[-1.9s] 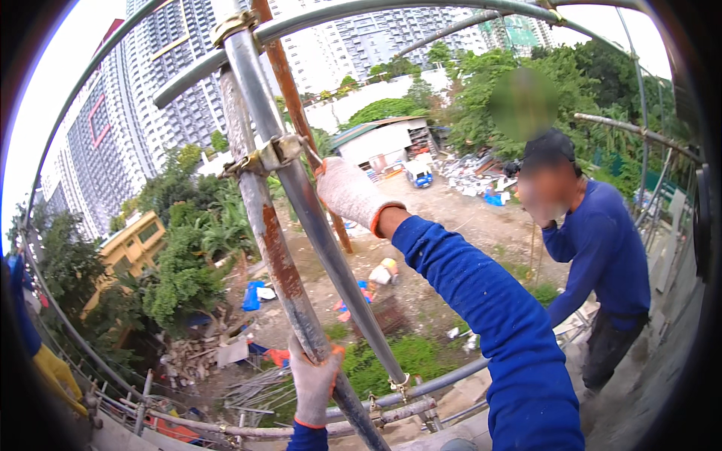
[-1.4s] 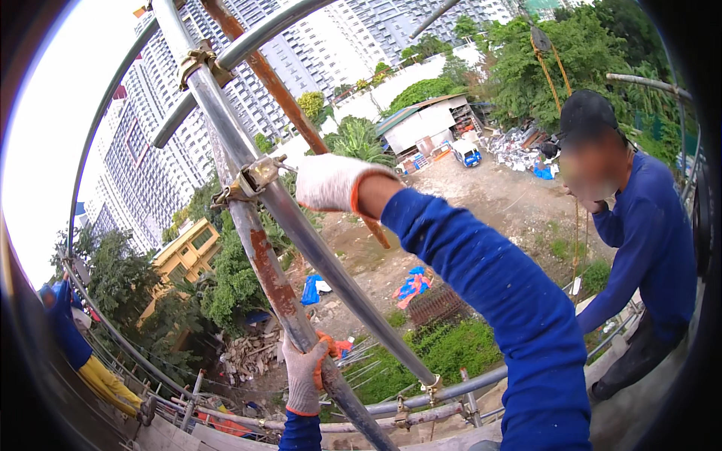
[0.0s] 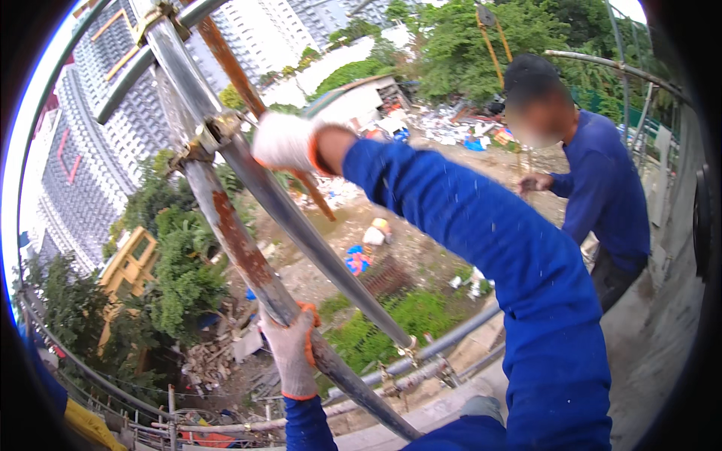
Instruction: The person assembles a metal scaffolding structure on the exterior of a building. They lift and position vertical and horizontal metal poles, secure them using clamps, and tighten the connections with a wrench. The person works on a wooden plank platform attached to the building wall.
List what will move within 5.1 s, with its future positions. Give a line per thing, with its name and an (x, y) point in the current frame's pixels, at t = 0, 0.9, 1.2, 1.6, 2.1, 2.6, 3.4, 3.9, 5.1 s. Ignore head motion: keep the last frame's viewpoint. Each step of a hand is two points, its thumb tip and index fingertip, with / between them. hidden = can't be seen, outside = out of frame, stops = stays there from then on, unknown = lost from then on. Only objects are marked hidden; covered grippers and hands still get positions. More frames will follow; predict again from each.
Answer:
rusty scaffold pole with end clamps: (257, 273) (287, 280) (289, 270) (285, 280) (264, 260) (257, 275) (266, 267) (262, 270) (270, 270)
steel wrench: (253, 125) (278, 108) (286, 102) (277, 114) (272, 120) (285, 96) (266, 113) (258, 109) hidden
left hand: (309, 307)/(285, 296) (323, 294)/(301, 283) (323, 293)/(300, 284) (323, 298)/(298, 282) (319, 305)/(297, 293) (316, 308)/(288, 291) (317, 307)/(292, 292) (315, 309)/(288, 290) (321, 306)/(293, 292)
right hand: (280, 154)/(278, 153) (286, 127)/(288, 119) (288, 128)/(277, 117) (294, 142)/(296, 136) (273, 122)/(274, 116) (284, 101)/(289, 90) (286, 142)/(294, 144) (289, 115)/(289, 113) (258, 140)/(269, 140)

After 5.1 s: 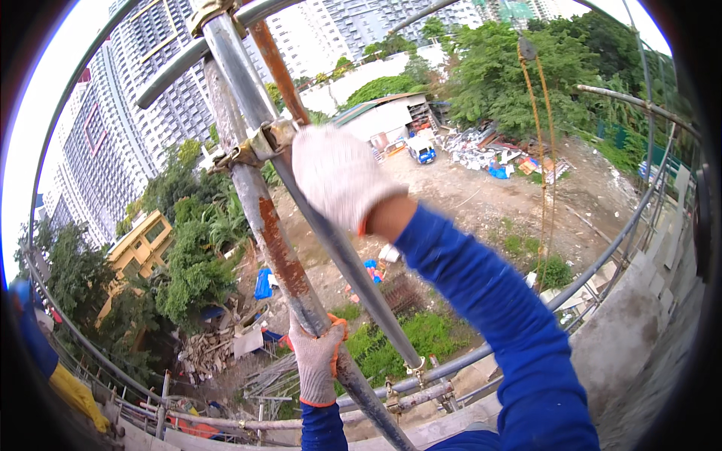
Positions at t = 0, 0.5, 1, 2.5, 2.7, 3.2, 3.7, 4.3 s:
rusty scaffold pole with end clamps: (296, 282) (295, 285) (292, 272) (306, 276) (305, 277) (296, 280) (299, 274) (307, 270)
steel wrench: hidden (306, 138) (320, 140) (333, 152) (332, 146) (298, 91) (390, 137) (332, 96)
left hand: (342, 322)/(315, 306) (339, 317)/(316, 298) (345, 322)/(324, 311) (352, 320)/(330, 307) (350, 321)/(326, 306) (349, 321)/(326, 309) (350, 314)/(324, 296) (356, 307)/(328, 291)
right hand: (304, 157)/(313, 157) (317, 177)/(327, 168) (324, 149)/(331, 148) (347, 172)/(358, 170) (329, 158)/(333, 161) (298, 50)/(293, 48) (369, 168)/(361, 173) (315, 125)/(314, 125)

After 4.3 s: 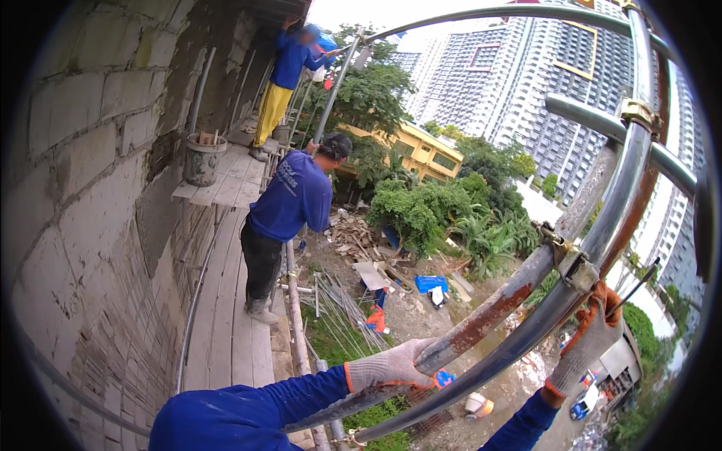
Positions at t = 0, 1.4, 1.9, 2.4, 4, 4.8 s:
rusty scaffold pole with end clamps: (468, 334) (470, 342) (467, 346) (473, 341) (449, 350) (401, 320)
steel wrench: (630, 293) (651, 305) (647, 308) hidden hidden (517, 435)
left hand: (435, 385)/(449, 357) (436, 375)/(458, 351) (436, 378)/(458, 350) (437, 375)/(460, 349) (438, 374)/(458, 349) (383, 357)/(388, 340)
right hand: (602, 292)/(601, 291) (620, 302)/(628, 292) (618, 307)/(626, 293) (612, 303)/(623, 286) (623, 351)/(629, 328) (498, 427)/(494, 416)

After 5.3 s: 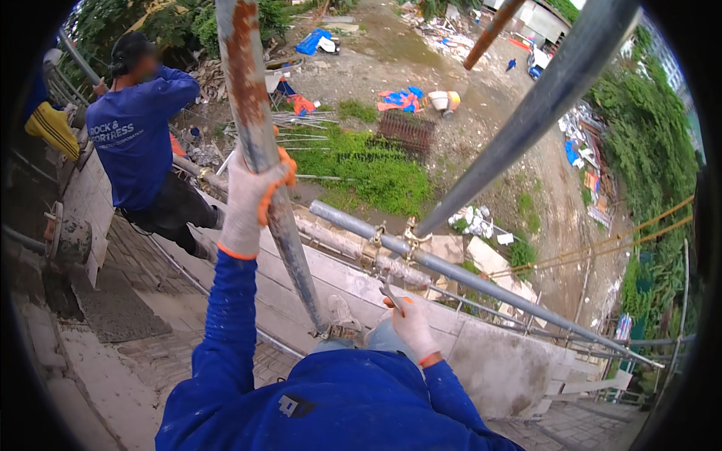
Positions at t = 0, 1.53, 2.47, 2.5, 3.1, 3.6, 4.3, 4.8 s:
rusty scaffold pole with end clamps: (258, 147) (378, 236) (344, 205) (343, 203) (335, 173) (334, 184) (315, 189) (315, 194)
steel wrench: (394, 300) (522, 422) (444, 119) (439, 119) (408, 190) (346, 212) (362, 192) (353, 194)
left hand: (291, 164)/(276, 131) (361, 148)/(362, 155) (363, 200)/(363, 205) (362, 200)/(362, 205) (341, 175)/(351, 184) (347, 187)/(350, 190) (333, 194)/(338, 196) (340, 191)/(346, 192)
right hand: (397, 309)/(389, 301) (507, 422)/(515, 414) (393, 134)/(407, 140) (390, 134)/(403, 142) (365, 185)/(376, 184) (334, 211)/(346, 206) (343, 193)/(340, 198) (328, 203)/(329, 201)

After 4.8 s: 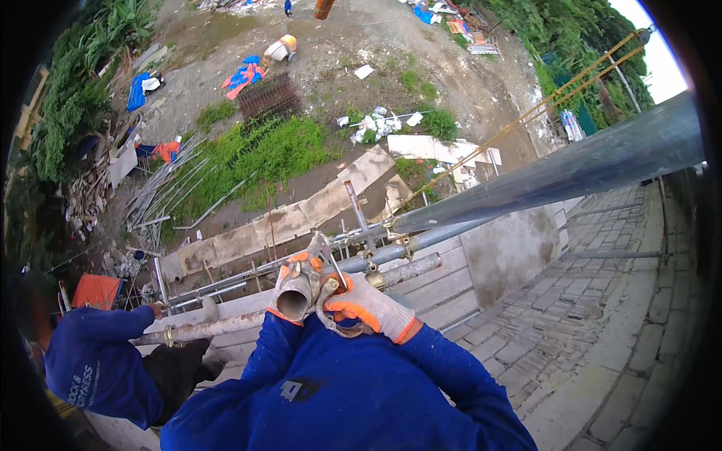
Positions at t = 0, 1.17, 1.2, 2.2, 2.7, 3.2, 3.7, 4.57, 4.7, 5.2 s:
rusty scaffold pole with end clamps: (298, 295) (340, 257) (342, 255) (356, 258) (335, 269) (349, 244) (364, 222) (374, 197) (381, 191) (410, 221)
steel wrench: (336, 269) (385, 217) (386, 215) (382, 250) (375, 246) (410, 209) (530, 156) (392, 132) (406, 123) (452, 133)
left hand: (311, 265)/(314, 258) (344, 282)/(345, 243) (347, 276)/(346, 239) (369, 260)/(399, 254) (351, 272)/(372, 227) (374, 221)/(386, 206) (384, 185)/(390, 181) (375, 157)/(393, 173) (374, 149)/(394, 171) (432, 204)/(417, 188)
right hand: (326, 302)/(322, 296) (386, 251)/(382, 255) (388, 251)/(385, 255) (394, 271)/(402, 267) (390, 277)/(397, 271) (427, 236)/(421, 216) (526, 180)/(516, 183) (413, 158)/(415, 165) (432, 152)/(427, 159) (458, 156)/(455, 170)

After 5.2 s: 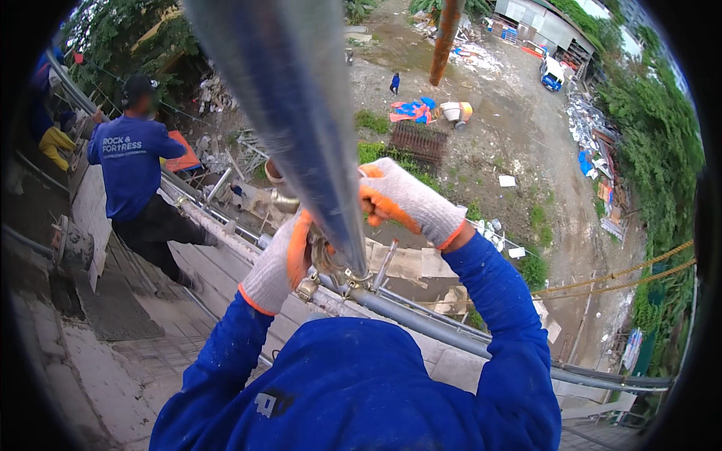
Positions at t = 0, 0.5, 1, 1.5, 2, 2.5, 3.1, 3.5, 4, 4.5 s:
rusty scaffold pole with end clamps: (284, 197) (303, 222) (298, 233) (339, 208) (360, 228) (355, 222) (348, 216) (345, 214) (349, 214) (352, 213)
steel wrench: (363, 174) (370, 201) (389, 207) (391, 205) (390, 217) (407, 229) (405, 240) (400, 245) (416, 255) (410, 249)
left hand: (312, 207)/(330, 204) (330, 256)/(339, 233) (351, 283)/(315, 215) (371, 277)/(350, 243) (372, 256)/(347, 236) (371, 254)/(347, 236) (369, 254)/(341, 240) (363, 255)/(332, 236) (331, 257)/(328, 208) (323, 247)/(342, 196)
right hand: (351, 190)/(351, 204) (365, 216)/(366, 231) (376, 219)/(375, 234) (384, 227)/(380, 237) (383, 234)/(374, 237) (383, 244)/(380, 229) (374, 256)/(379, 234) (372, 261)/(381, 245) (377, 256)/(389, 242) (377, 251)/(387, 243)

